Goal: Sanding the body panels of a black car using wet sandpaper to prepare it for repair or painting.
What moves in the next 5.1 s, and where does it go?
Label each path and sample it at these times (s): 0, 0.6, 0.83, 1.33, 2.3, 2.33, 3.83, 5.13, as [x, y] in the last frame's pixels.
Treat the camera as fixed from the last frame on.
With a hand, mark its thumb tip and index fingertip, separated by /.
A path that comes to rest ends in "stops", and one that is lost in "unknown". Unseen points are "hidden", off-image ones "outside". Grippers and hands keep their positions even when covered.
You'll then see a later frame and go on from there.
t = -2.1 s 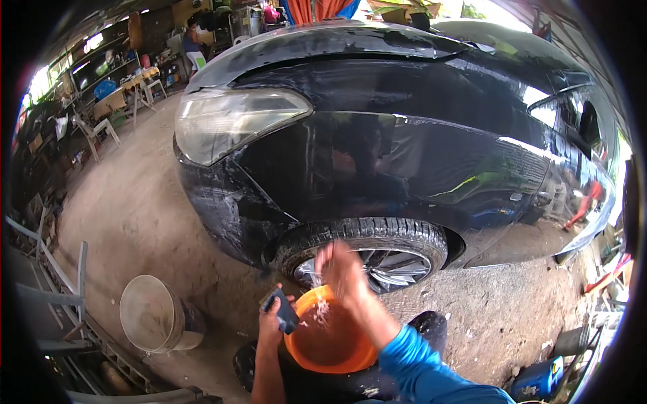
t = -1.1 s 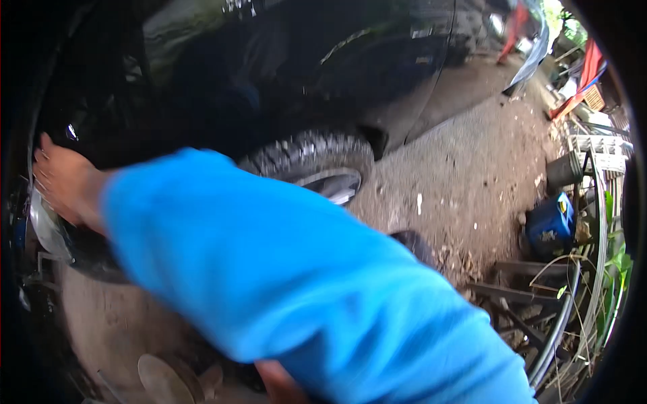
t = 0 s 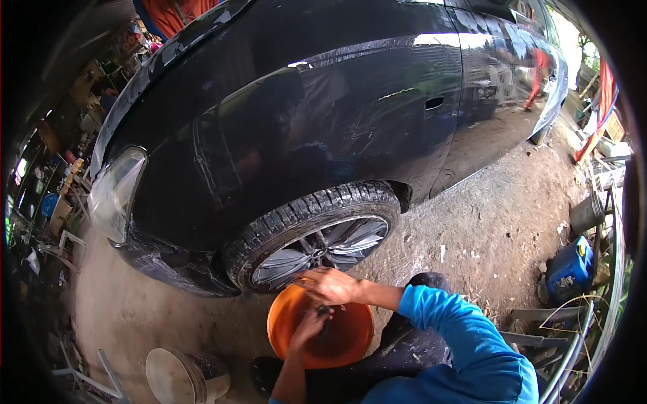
orange plastic bucket: [320, 325] [317, 324] [305, 325] [305, 319] [309, 323] stops
dark sandpaper wrapped around a yellow sponge: [325, 312] [332, 315] [279, 240] [331, 107] [413, 36] [419, 53] [415, 132] [396, 178]
left hand: [325, 312]/[329, 303] [332, 317]/[333, 314] [282, 247]/[290, 222] [332, 134]/[364, 108] [428, 61]/[441, 53] [431, 83]/[445, 77] [420, 154]/[435, 145] [400, 197]/[410, 184]
right hand: [309, 297]/[294, 282] [326, 292]/[329, 275] [309, 285]/[311, 274] [312, 286]/[310, 277] [316, 289]/[318, 277] [316, 288]/[318, 277] [319, 280]/[322, 270] [320, 279]/[321, 268]

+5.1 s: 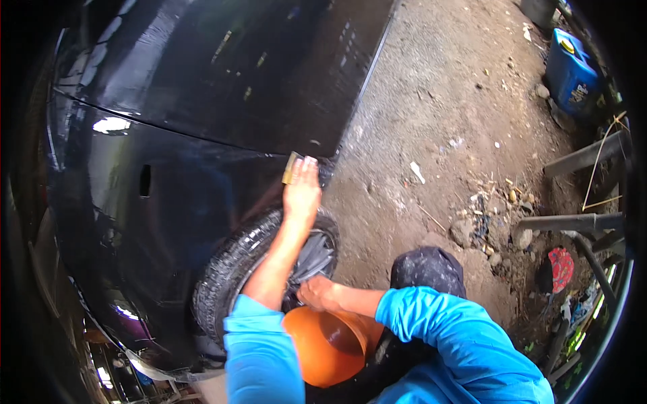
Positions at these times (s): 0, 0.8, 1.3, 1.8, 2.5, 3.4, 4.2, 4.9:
orange plastic bucket: [329, 345] [331, 340] [329, 343] [327, 343] [336, 343] [334, 346] [349, 335] [355, 326]
dark sandpaper wrapped around a yellow sponge: [297, 170] [296, 175] [297, 177] [300, 171] [236, 225] [224, 250] [189, 327] [205, 363]
left hand: [317, 183]/[316, 160] [318, 187]/[321, 162] [315, 192]/[319, 166] [313, 194]/[316, 170] [269, 233]/[266, 204] [249, 245]/[235, 223] [209, 317]/[185, 311] [212, 355]/[196, 360]
right hand: [311, 304]/[307, 292] [307, 295]/[306, 286] [298, 303]/[299, 296] [296, 302]/[293, 293] [320, 297]/[317, 287] [316, 303]/[313, 293] [340, 303]/[330, 291] [339, 284]/[326, 284]

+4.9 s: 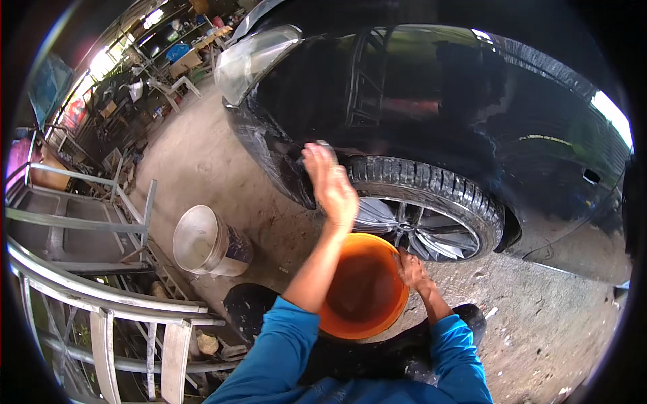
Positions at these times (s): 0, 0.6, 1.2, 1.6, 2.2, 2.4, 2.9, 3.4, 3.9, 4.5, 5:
dark sandpaper wrapped around a yellow sponge: [321, 156] [305, 156] [314, 161] [401, 156] [323, 143] [441, 156] [268, 114] [281, 115] [269, 89] [274, 82] [256, 100]
left hand: [340, 165]/[322, 143] [323, 161]/[303, 145] [327, 164]/[307, 148] [409, 165]/[409, 140] [352, 154]/[342, 130] [445, 165]/[445, 136] [282, 123]/[271, 107] [284, 122]/[276, 105] [274, 99]/[264, 84] [275, 95]/[268, 80] [265, 107]/[255, 95]

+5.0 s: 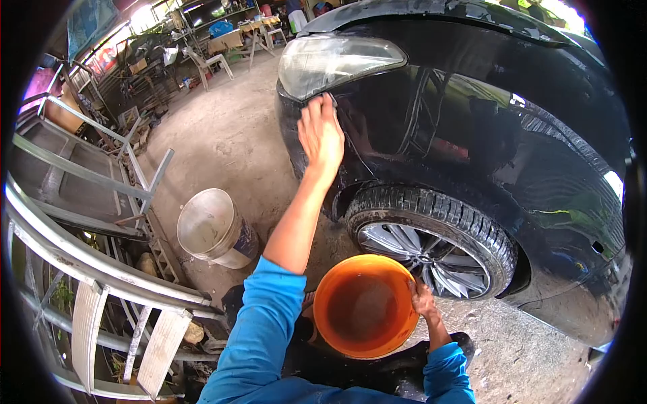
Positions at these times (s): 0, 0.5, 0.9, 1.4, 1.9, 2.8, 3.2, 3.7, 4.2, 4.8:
dark sandpaper wrapped around a yellow sponge: [328, 102] [337, 111] [348, 138] [330, 116] [330, 129] [329, 120] [321, 127] [320, 186] [321, 206] [346, 185]
left hand: [335, 112]/[328, 97] [340, 119]/[334, 102] [344, 139]/[344, 122] [341, 130]/[330, 111] [344, 134]/[331, 115] [338, 125]/[326, 107] [342, 134]/[330, 115] [320, 191]/[321, 178] [299, 214]/[301, 209] [368, 197]/[340, 179]
right hand: [411, 285]/[412, 278] [411, 286]/[413, 279] [413, 284]/[413, 279] [412, 285]/[412, 279] [414, 283]/[412, 277] [413, 284]/[413, 277] [412, 285]/[412, 275] [388, 288]/[381, 288] [340, 130]/[327, 107] [430, 146]/[398, 116]

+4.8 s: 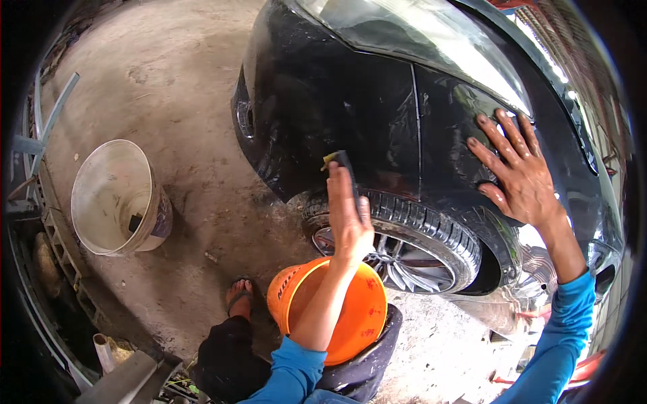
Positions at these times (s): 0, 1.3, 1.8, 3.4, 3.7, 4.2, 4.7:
dark sandpaper wrapped around a yellow sponge: [342, 176] [383, 155] [371, 183] [279, 130] [295, 144] [260, 115] [311, 137]
left hand: [366, 198]/[338, 168] [423, 192]/[395, 153] [404, 201]/[374, 167] [298, 122]/[268, 116] [310, 140]/[280, 133] [280, 108]/[253, 109] [326, 134]/[290, 117]
right hand: [483, 185]/[471, 140] [494, 184]/[486, 146] [494, 181]/[486, 142] [500, 180]/[495, 145] [502, 180]/[498, 143] [503, 181]/[499, 145] [502, 186]/[500, 151]

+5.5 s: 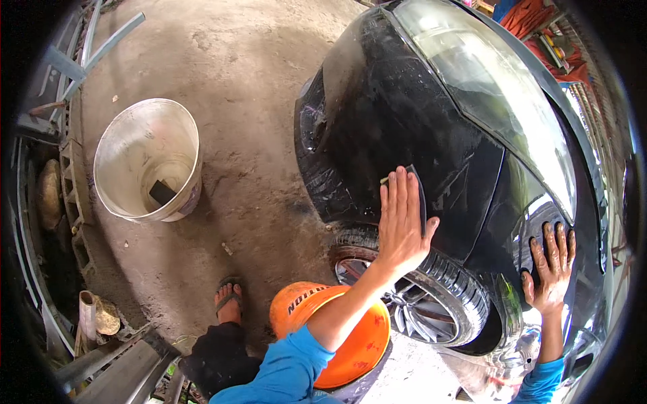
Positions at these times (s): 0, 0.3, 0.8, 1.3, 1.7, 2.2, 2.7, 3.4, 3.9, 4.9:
dark sandpaper wrapped around a yellow sponge: [406, 189] [382, 132] [415, 177] [396, 101] [406, 94] [416, 112] [448, 147] [443, 132] [418, 100] [412, 95]
left hand: [430, 188]/[398, 147] [407, 146]/[373, 112] [438, 182]/[413, 137] [439, 133]/[404, 91] [442, 125]/[408, 83] [453, 141]/[425, 96] [461, 172]/[449, 123] [465, 163]/[458, 118] [451, 130]/[439, 88] [429, 125]/[432, 84]

